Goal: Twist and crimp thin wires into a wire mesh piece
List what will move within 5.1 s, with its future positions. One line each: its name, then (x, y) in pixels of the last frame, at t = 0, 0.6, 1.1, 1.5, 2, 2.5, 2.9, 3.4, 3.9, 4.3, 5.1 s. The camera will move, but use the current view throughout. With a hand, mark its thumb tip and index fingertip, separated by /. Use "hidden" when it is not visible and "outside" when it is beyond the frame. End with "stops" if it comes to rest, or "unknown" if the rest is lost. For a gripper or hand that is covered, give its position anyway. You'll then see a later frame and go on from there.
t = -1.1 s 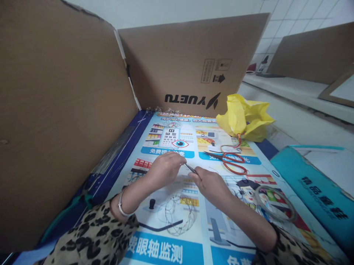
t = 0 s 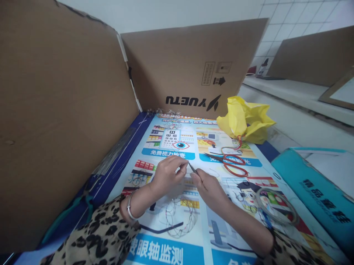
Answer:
needle-nose pliers with yellow handles: (195, 172) (195, 172) (195, 173) (187, 185) (195, 171) (195, 170) (194, 170) (194, 171) (192, 177) (194, 175) (193, 174)
small thin silver wire piece: (188, 163) (187, 163) (186, 163) (181, 159) (188, 161) (189, 162) (188, 162) (188, 161) (184, 168) (184, 166) (186, 164)
left hand: (184, 165)/(188, 165) (184, 165)/(188, 165) (182, 165)/(187, 165) (176, 156)/(180, 160) (185, 162)/(188, 163) (185, 165)/(188, 165) (185, 165)/(188, 166) (184, 165)/(189, 164) (177, 165)/(183, 169) (180, 165)/(185, 167) (182, 165)/(186, 167)
right hand: (192, 173)/(198, 182) (192, 173)/(196, 183) (192, 174)/(195, 183) (185, 186)/(191, 188) (192, 173)/(197, 182) (192, 172)/(197, 181) (191, 172)/(194, 181) (191, 172)/(194, 180) (188, 179)/(195, 187) (191, 177)/(196, 184) (191, 177)/(195, 184)

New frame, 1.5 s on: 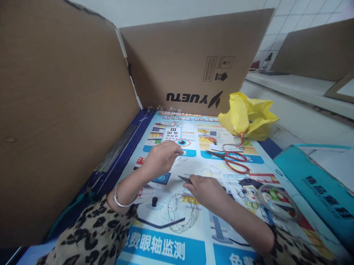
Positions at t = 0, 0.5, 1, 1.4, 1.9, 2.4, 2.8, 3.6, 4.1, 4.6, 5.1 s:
needle-nose pliers with yellow handles: (189, 182) (197, 169) (197, 168) (196, 168) (195, 168) (194, 174) (196, 172) stops
small thin silver wire piece: (183, 156) (189, 159) (190, 160) (189, 159) (189, 159) (185, 166) (186, 164) (187, 162) stops
left hand: (178, 154)/(182, 157) (187, 160)/(189, 161) (186, 162)/(190, 162) (187, 162)/(190, 164) (185, 162)/(190, 161) (178, 162)/(185, 167) (181, 163)/(187, 164) (184, 162)/(187, 165) (186, 162)/(189, 165) (187, 162)/(190, 164) (183, 162)/(188, 163)
right hand: (187, 183)/(193, 185) (194, 170)/(199, 180) (193, 170)/(198, 179) (192, 169)/(196, 179) (192, 170)/(196, 178) (190, 177)/(196, 184) (193, 174)/(198, 181) stops

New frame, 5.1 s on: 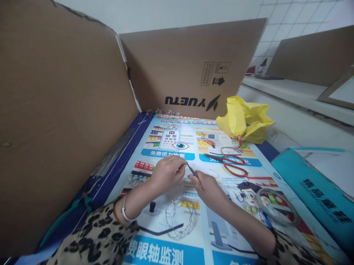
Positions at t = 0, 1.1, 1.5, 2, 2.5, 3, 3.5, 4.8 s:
left hand: (181, 165)/(187, 166) (176, 160)/(179, 165) (181, 163)/(183, 166) (185, 164)/(186, 168) (186, 164)/(186, 167) (186, 164)/(187, 167) (185, 166)/(186, 168) (184, 166)/(185, 170)
right hand: (191, 176)/(196, 184) (194, 173)/(202, 182) (191, 173)/(199, 183) (191, 174)/(198, 182) (192, 174)/(198, 181) (193, 174)/(198, 181) (193, 174)/(197, 182) (192, 178)/(201, 192)

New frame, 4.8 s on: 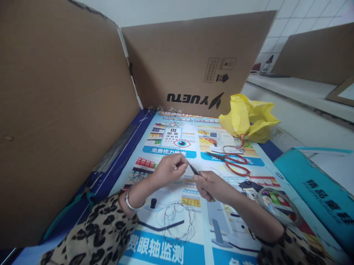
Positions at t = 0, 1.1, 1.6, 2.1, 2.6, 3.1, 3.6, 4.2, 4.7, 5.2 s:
needle-nose pliers with yellow handles: (196, 172) (206, 172) (201, 178) (203, 177) (204, 168) (204, 168) (203, 169) (203, 170) (203, 171) (201, 172)
small thin silver wire piece: (188, 163) (192, 169) (191, 172) (193, 174) (191, 164) stops
left hand: (186, 164)/(186, 167) (186, 168)/(186, 171) (187, 174)/(188, 177) (190, 174)/(189, 176) (188, 163)/(187, 166) (189, 166)/(189, 170) (192, 166)/(191, 170) stops
right hand: (193, 176)/(202, 189) (196, 172)/(198, 172) (198, 178)/(193, 174) (197, 176)/(194, 176) (200, 168)/(205, 167) (204, 167)/(207, 166) (203, 168)/(206, 168) (201, 169)/(203, 172) (195, 169)/(201, 176) (194, 172)/(198, 179)

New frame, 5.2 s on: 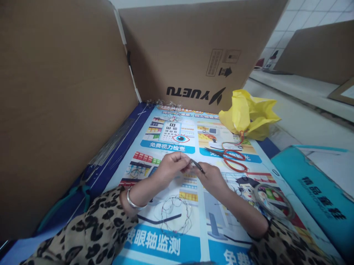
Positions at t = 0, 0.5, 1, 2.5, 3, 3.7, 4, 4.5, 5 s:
left hand: (191, 159)/(191, 165) (188, 160)/(189, 164) (185, 159)/(188, 159) (185, 158)/(184, 162) (186, 159)/(185, 162) (185, 158)/(187, 162) (184, 161)/(186, 165) (188, 157)/(188, 160) (187, 155)/(183, 159)
right hand: (193, 167)/(196, 174) (193, 166)/(197, 179) (195, 166)/(193, 180) (193, 168)/(200, 180) (194, 168)/(198, 176) (193, 169)/(199, 176) (193, 171)/(200, 180) (194, 170)/(199, 185) (194, 171)/(199, 182)

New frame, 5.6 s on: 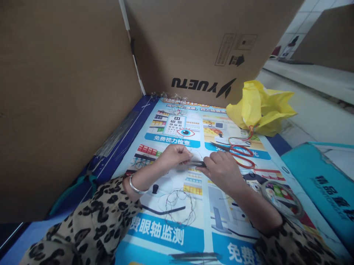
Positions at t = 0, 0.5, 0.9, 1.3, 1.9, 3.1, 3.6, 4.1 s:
right hand: (200, 168)/(208, 165) (198, 169)/(207, 167) (198, 169)/(208, 168) (198, 169)/(208, 168) (199, 168)/(207, 168) (204, 167)/(206, 169) (195, 169)/(205, 171) (197, 171)/(210, 180)

